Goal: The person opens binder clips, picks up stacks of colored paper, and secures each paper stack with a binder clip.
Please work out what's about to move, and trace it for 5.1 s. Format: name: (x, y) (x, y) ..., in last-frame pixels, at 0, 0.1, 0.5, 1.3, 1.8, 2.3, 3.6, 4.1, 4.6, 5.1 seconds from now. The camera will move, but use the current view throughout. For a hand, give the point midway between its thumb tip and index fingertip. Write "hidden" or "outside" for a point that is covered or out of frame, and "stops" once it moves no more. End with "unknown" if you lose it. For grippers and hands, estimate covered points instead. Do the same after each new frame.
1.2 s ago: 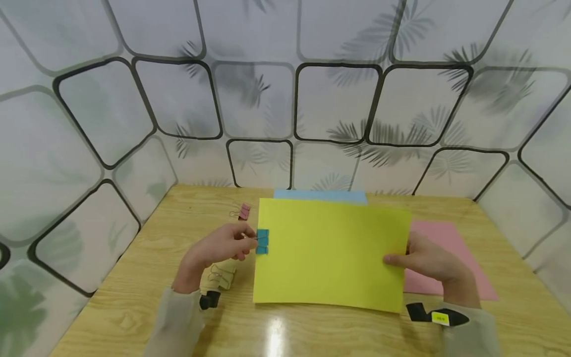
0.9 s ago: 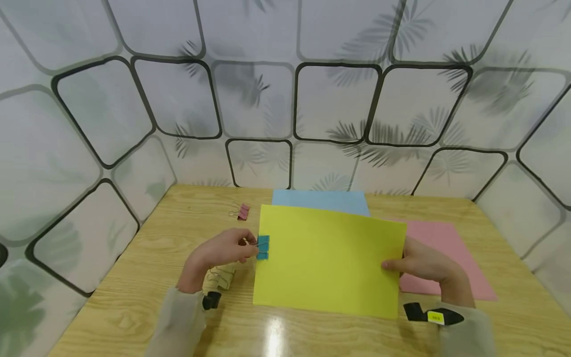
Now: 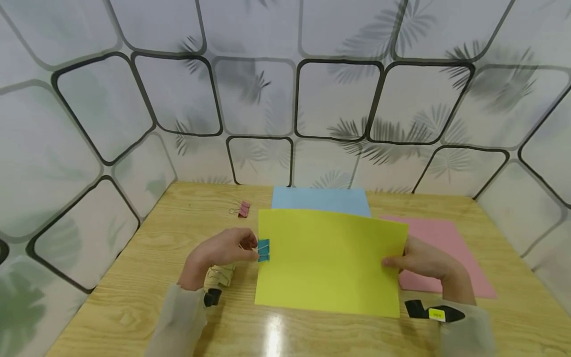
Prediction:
yellow paper stack: (330, 262) (329, 265) (329, 270) (330, 272) (330, 273) (330, 274) (330, 279) (328, 286) (328, 289) (327, 291)
blue binder clip: (263, 250) (263, 251) (264, 254) (266, 260) (267, 262) (267, 262) (269, 268) (269, 271) stops
left hand: (258, 251) (258, 253) (258, 255) (261, 263) (262, 265) (268, 256) (270, 261) (269, 264) (268, 268) (268, 270)
right hand: (379, 255) (380, 254) (381, 256) (381, 260) (381, 260) (381, 261) (383, 267) stops

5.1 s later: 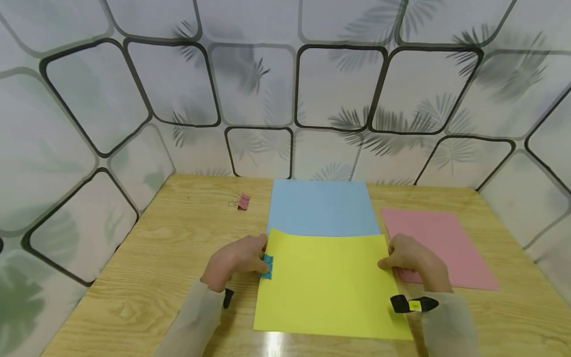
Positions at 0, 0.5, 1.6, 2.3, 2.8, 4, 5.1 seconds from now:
left hand: (268, 262) (268, 265) (271, 257) (270, 249) (260, 245) (254, 242) (255, 244)
right hand: (386, 263) (387, 263) (382, 265) (373, 253) (369, 245) (358, 224) unknown

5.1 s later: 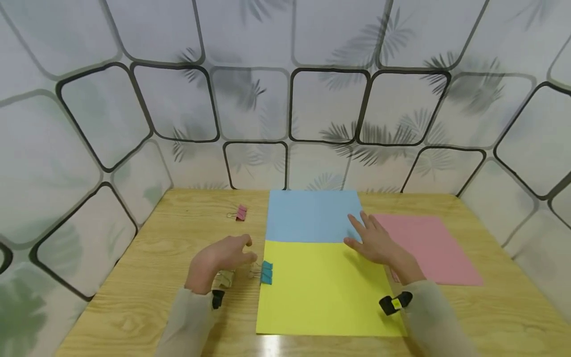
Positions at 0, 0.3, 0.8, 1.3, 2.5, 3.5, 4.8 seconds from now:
left hand: (255, 252) (253, 252) (252, 251) (252, 251) (249, 251) (243, 250) (235, 256)

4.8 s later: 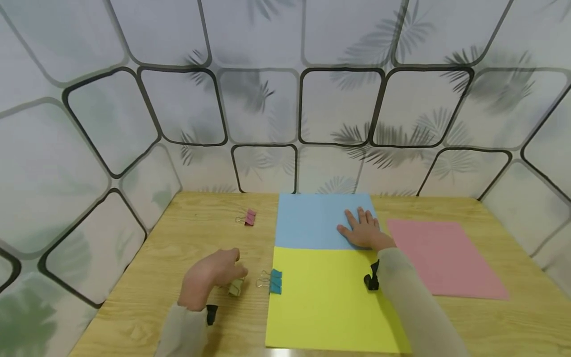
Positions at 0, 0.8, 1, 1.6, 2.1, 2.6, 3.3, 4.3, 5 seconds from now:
pale yellow binder clip: (236, 287) (236, 287) (236, 287) (237, 285) (237, 278) (252, 260) (234, 203) (224, 191) (226, 193)
left hand: (243, 264) (237, 276) (235, 282) (226, 282) (228, 274) (241, 255) (230, 212) (230, 197) (234, 199)

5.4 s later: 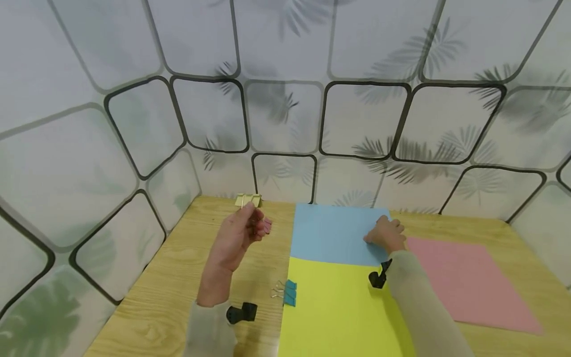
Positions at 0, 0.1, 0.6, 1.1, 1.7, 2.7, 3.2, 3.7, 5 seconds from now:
light blue paper stack: (342, 234) (342, 234) (342, 234) (343, 233) (343, 233) (344, 233) (347, 232) (350, 225) (351, 224)
left hand: (258, 212) (260, 213) (260, 214) (258, 217) (258, 218) (253, 216) (245, 214) (239, 213) (239, 216)
right hand: (372, 230) (375, 229) (381, 228) (382, 229) (383, 228) (395, 232) (395, 223) (399, 221) (407, 228)

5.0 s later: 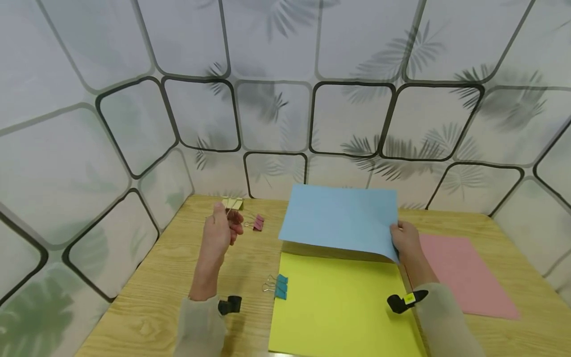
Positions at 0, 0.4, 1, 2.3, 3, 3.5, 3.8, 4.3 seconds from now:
pale yellow binder clip: (232, 203) (232, 204) (233, 209) (234, 222) (245, 227) (252, 229) (255, 231) (260, 235)
light blue paper stack: (341, 220) (343, 221) (346, 220) (352, 216) (354, 216) (347, 222) (340, 226) (334, 232)
left hand: (231, 213) (232, 210) (234, 208) (233, 217) (239, 222) (246, 224) (247, 224) (252, 226)
right hand: (394, 223) (396, 227) (399, 227) (407, 223) (409, 222) (403, 220) (396, 219) (390, 220)

